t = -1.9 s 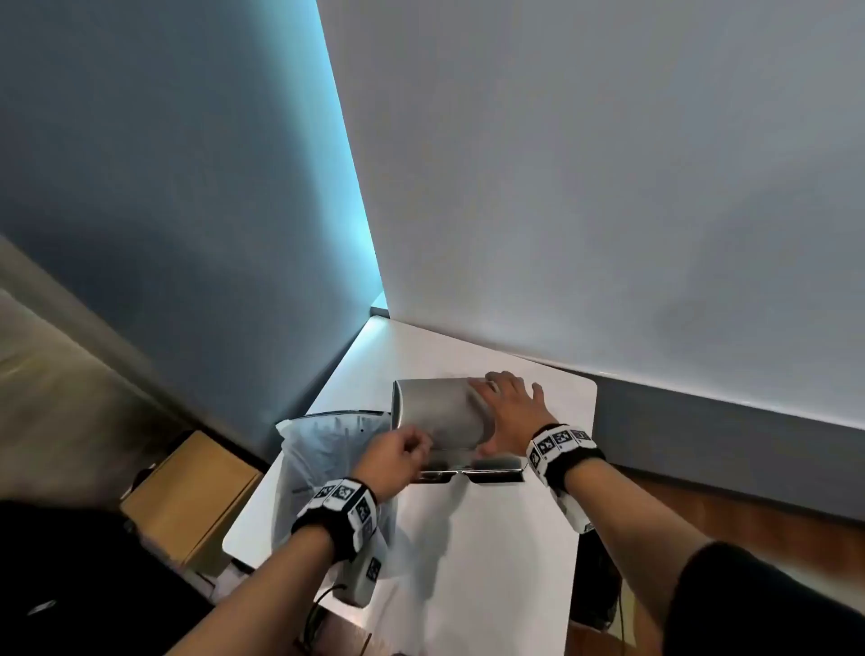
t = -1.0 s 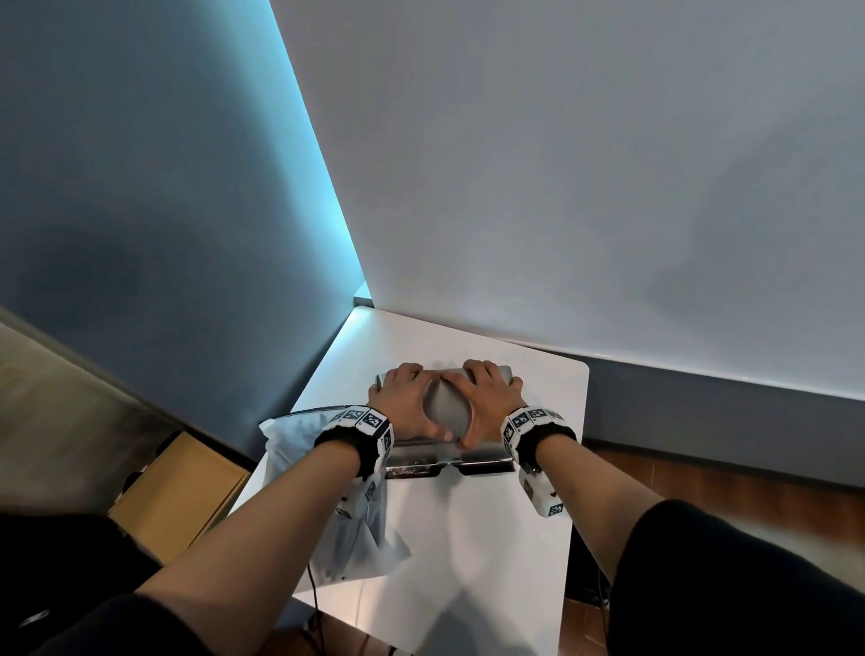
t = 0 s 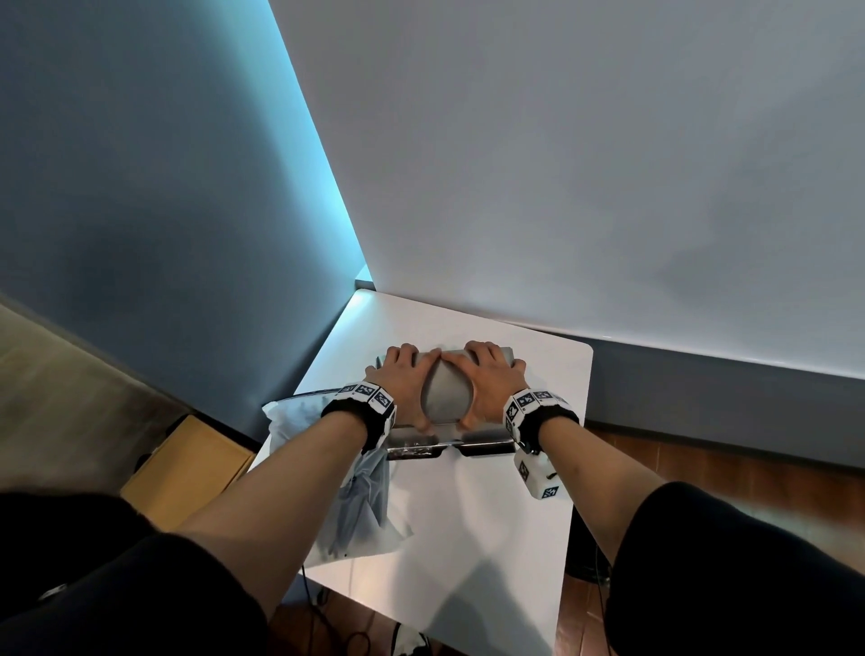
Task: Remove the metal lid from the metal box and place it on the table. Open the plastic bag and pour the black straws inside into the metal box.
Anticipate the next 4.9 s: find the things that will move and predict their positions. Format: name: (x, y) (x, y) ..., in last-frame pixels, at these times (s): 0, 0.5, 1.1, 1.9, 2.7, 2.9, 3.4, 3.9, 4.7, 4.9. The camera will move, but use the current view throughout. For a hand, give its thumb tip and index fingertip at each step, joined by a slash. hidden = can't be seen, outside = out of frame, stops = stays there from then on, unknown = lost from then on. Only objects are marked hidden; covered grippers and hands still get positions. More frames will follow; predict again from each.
curved metal lid: (447, 385) (448, 384) (460, 469) (486, 567) (488, 565) (489, 565) (492, 565) (469, 564) stops
translucent plastic zip bag: (346, 494) (346, 494) (346, 494) (346, 494) (346, 494) (346, 494) (346, 494) (346, 494) (274, 472) (266, 472)
left hand: (434, 437)/(436, 351) (430, 431)/(436, 348) (454, 526)/(449, 422) (479, 621)/(474, 522) (472, 613)/(474, 518) (470, 611)/(474, 517) (467, 614)/(474, 515) (439, 521)/(432, 487) (309, 454)/(276, 464) (320, 452)/(301, 468)
right hand: (459, 433)/(443, 356) (455, 430)/(444, 352) (485, 524)/(464, 426) (502, 626)/(481, 525) (516, 622)/(489, 527) (514, 621)/(488, 526) (512, 621)/(487, 526) (466, 540)/(470, 504) (345, 477)/(362, 477) (321, 476)/(336, 483)

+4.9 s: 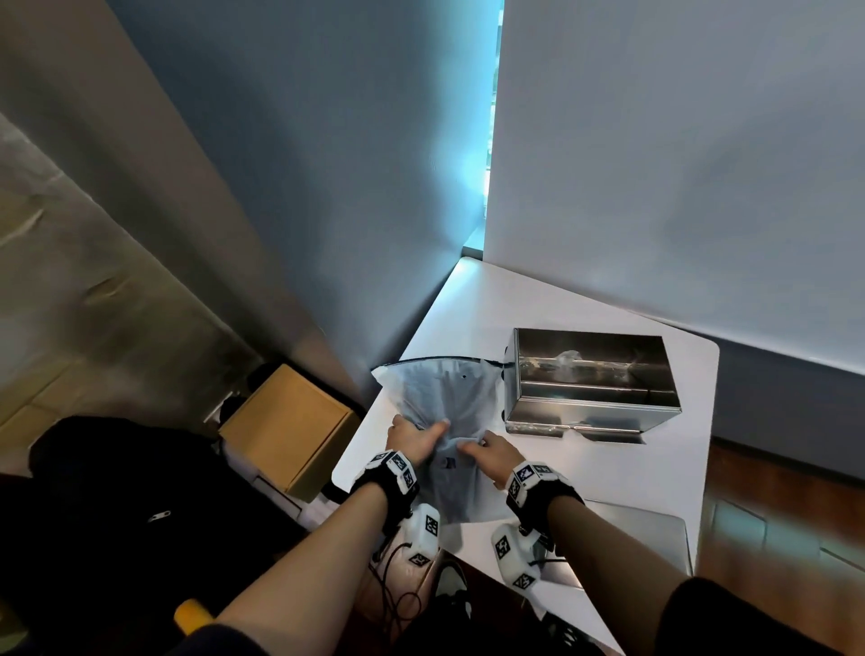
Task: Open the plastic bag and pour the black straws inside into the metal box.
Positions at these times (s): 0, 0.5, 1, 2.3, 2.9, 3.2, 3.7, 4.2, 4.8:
translucent plastic zip bag: (450, 433) (443, 438) (457, 410) (566, 424) (590, 420) (611, 428) (597, 414) (622, 428) (613, 429)
bunch of black straws: (451, 444) (443, 438) (457, 420) (571, 435) (595, 435) (612, 439) (648, 454) (631, 440) (626, 437)
left hand: (449, 418)/(413, 431) (439, 439)/(434, 430) (443, 420)/(429, 383) (547, 401)/(521, 415) (518, 359)/(506, 356) (618, 339)/(613, 299) (719, 377)/(717, 371) (653, 355)/(653, 354) (649, 357)/(649, 354)
right hand: (456, 443)/(465, 452) (451, 457)/(468, 426) (465, 430)/(483, 407) (627, 409)/(627, 393) (717, 384)/(716, 380) (724, 381)/(720, 386) (721, 383)/(725, 390) (720, 370)/(722, 377) (654, 360)/(653, 362)

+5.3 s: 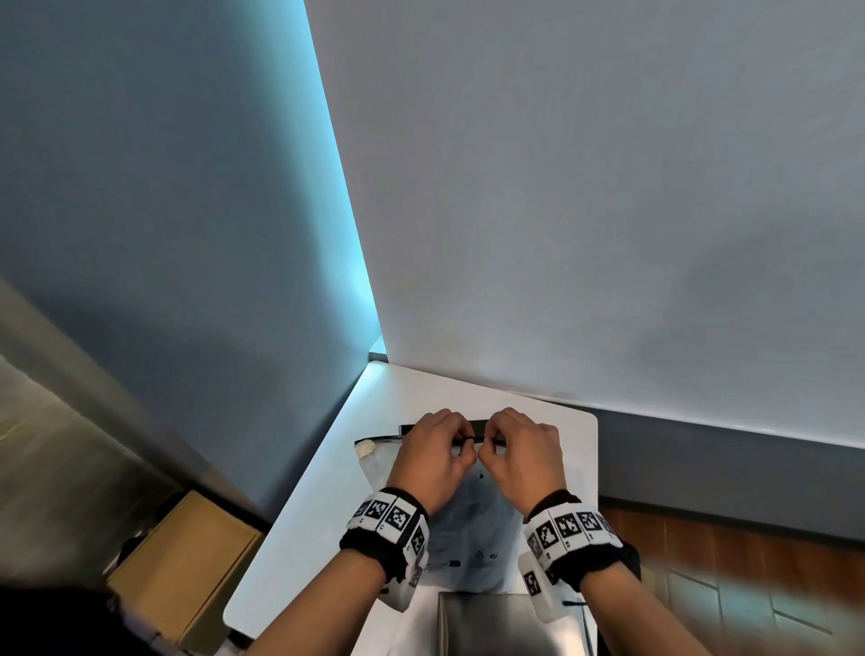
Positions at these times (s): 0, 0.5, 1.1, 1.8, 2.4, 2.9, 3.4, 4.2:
translucent plastic zip bag: (466, 514) (462, 513) (451, 522) (453, 517) (450, 517) stops
bunch of black straws: (472, 519) (461, 520) (448, 526) stops
left hand: (471, 443)/(469, 441) (435, 445)/(437, 443) (435, 446)/(439, 442) (395, 449)/(396, 447) (383, 452)/(381, 454) (380, 459)/(374, 460) (373, 461)/(379, 454) (379, 456)/(391, 452)
right hand: (486, 443)/(490, 447) (502, 443)/(503, 447) (444, 444)/(444, 447) (453, 445)/(455, 449) (455, 446)/(457, 451) (455, 446)/(456, 450) (416, 456)/(413, 446) (411, 456)/(400, 449)

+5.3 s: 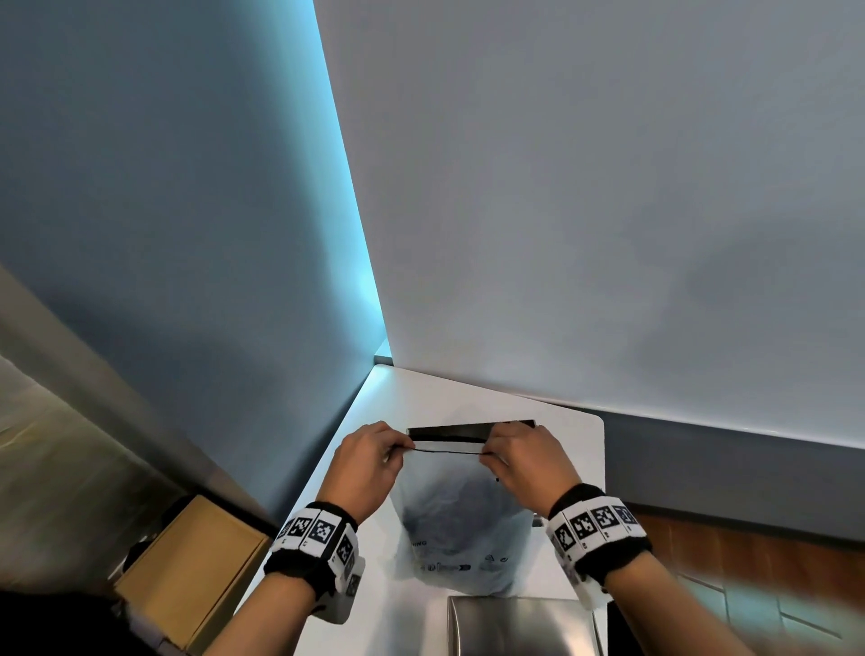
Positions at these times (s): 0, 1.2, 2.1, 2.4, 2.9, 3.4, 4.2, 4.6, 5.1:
translucent plastic zip bag: (462, 517) (466, 512) (467, 530) (470, 528) (475, 533) (475, 536) (472, 533) stops
bunch of black straws: (459, 517) (475, 492) (471, 489) (471, 495) (481, 512) (476, 514) (471, 501) (467, 492) (467, 501)
left hand: (401, 451)/(414, 450) (413, 464)/(398, 445) (401, 485)/(391, 464) (423, 474)/(428, 475) (419, 483)/(421, 480) (420, 487)/(436, 484) (429, 468)/(408, 446) (392, 505)/(434, 460) (413, 499)/(404, 501)
right hand: (482, 457)/(484, 464) (530, 482)/(537, 456) (528, 486)/(535, 476) (522, 474)/(516, 474) (521, 481)/(520, 469) (524, 474)/(513, 478) (509, 465)/(507, 449) (537, 493)/(500, 463) (521, 483)/(526, 481)

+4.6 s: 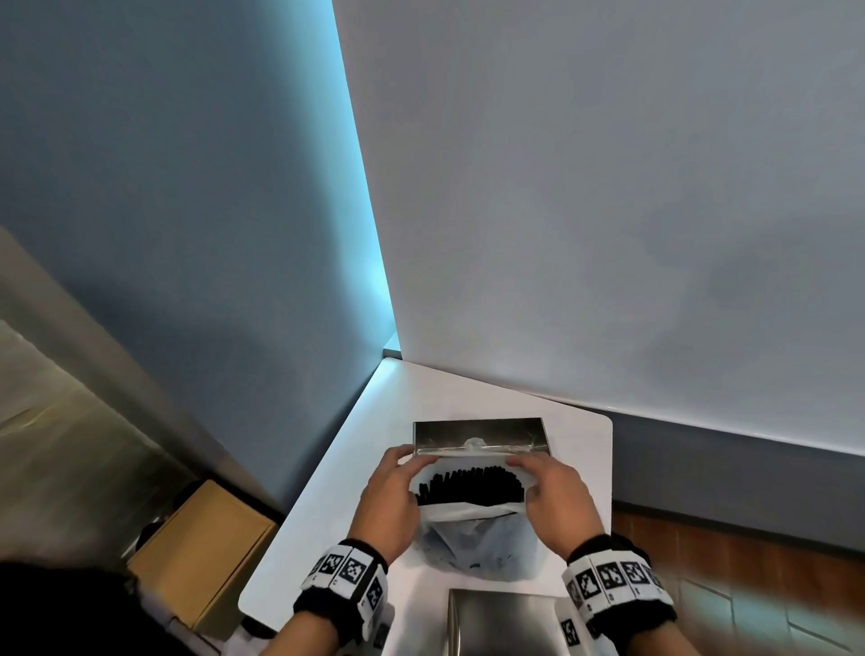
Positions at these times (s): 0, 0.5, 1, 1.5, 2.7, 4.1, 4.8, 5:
translucent plastic zip bag: (474, 521) (473, 522) (472, 524) (466, 533) (470, 539) (471, 544) (471, 557) (473, 545)
bunch of black straws: (472, 487) (471, 496) (471, 493) (462, 500) (470, 520) (469, 521) (467, 541) (472, 528)
left hand: (396, 497)/(439, 455) (418, 492)/(408, 494) (410, 494)/(422, 487) (427, 514)/(423, 513) (420, 494)/(437, 493) (436, 492)/(441, 484) (431, 499)/(435, 501) (420, 494)/(427, 488)
right hand: (541, 491)/(505, 460) (526, 481)/(531, 479) (542, 523)/(533, 487) (522, 523)/(516, 519) (516, 483)/(508, 482) (495, 488)/(488, 475) (502, 510)/(499, 515) (512, 492)/(507, 497)

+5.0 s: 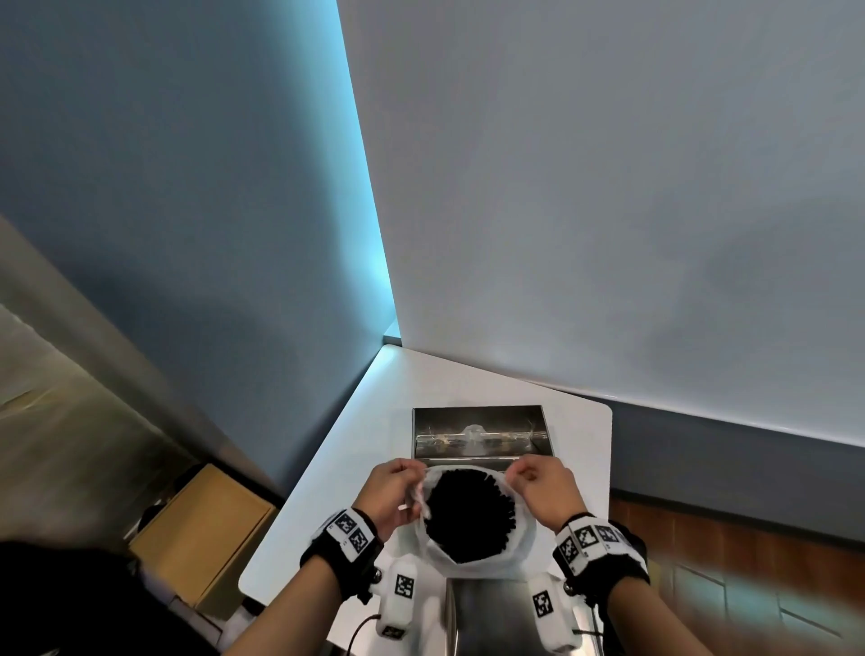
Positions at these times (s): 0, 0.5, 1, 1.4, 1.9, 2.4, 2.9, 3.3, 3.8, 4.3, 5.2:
translucent plastic zip bag: (472, 530) (464, 551) (461, 530) (473, 528) (476, 524) (473, 526) (472, 531) (466, 544) (454, 545) (463, 560) (489, 553)
bunch of black straws: (470, 514) (458, 539) (459, 509) (471, 503) (474, 491) (473, 491) (476, 496) (470, 506) (458, 501) (466, 516) (473, 511)
left hand: (420, 480)/(426, 474) (436, 484)/(436, 500) (415, 501)/(402, 514) (428, 521)/(429, 516) (432, 518)/(429, 510) (444, 531)/(453, 526) (434, 524)/(425, 524) (420, 512)/(422, 499) (400, 503)/(396, 497) (409, 521)/(419, 517) (435, 539)/(441, 505)
right hand: (512, 479)/(506, 483) (484, 499)/(488, 508) (510, 476)/(504, 481) (513, 494)/(525, 515) (528, 511)/(523, 518) (518, 543)/(507, 522) (524, 525)/(527, 519) (511, 521)/(504, 506) (508, 509)/(512, 500) (507, 511)/(499, 513) (511, 536)/(514, 533)

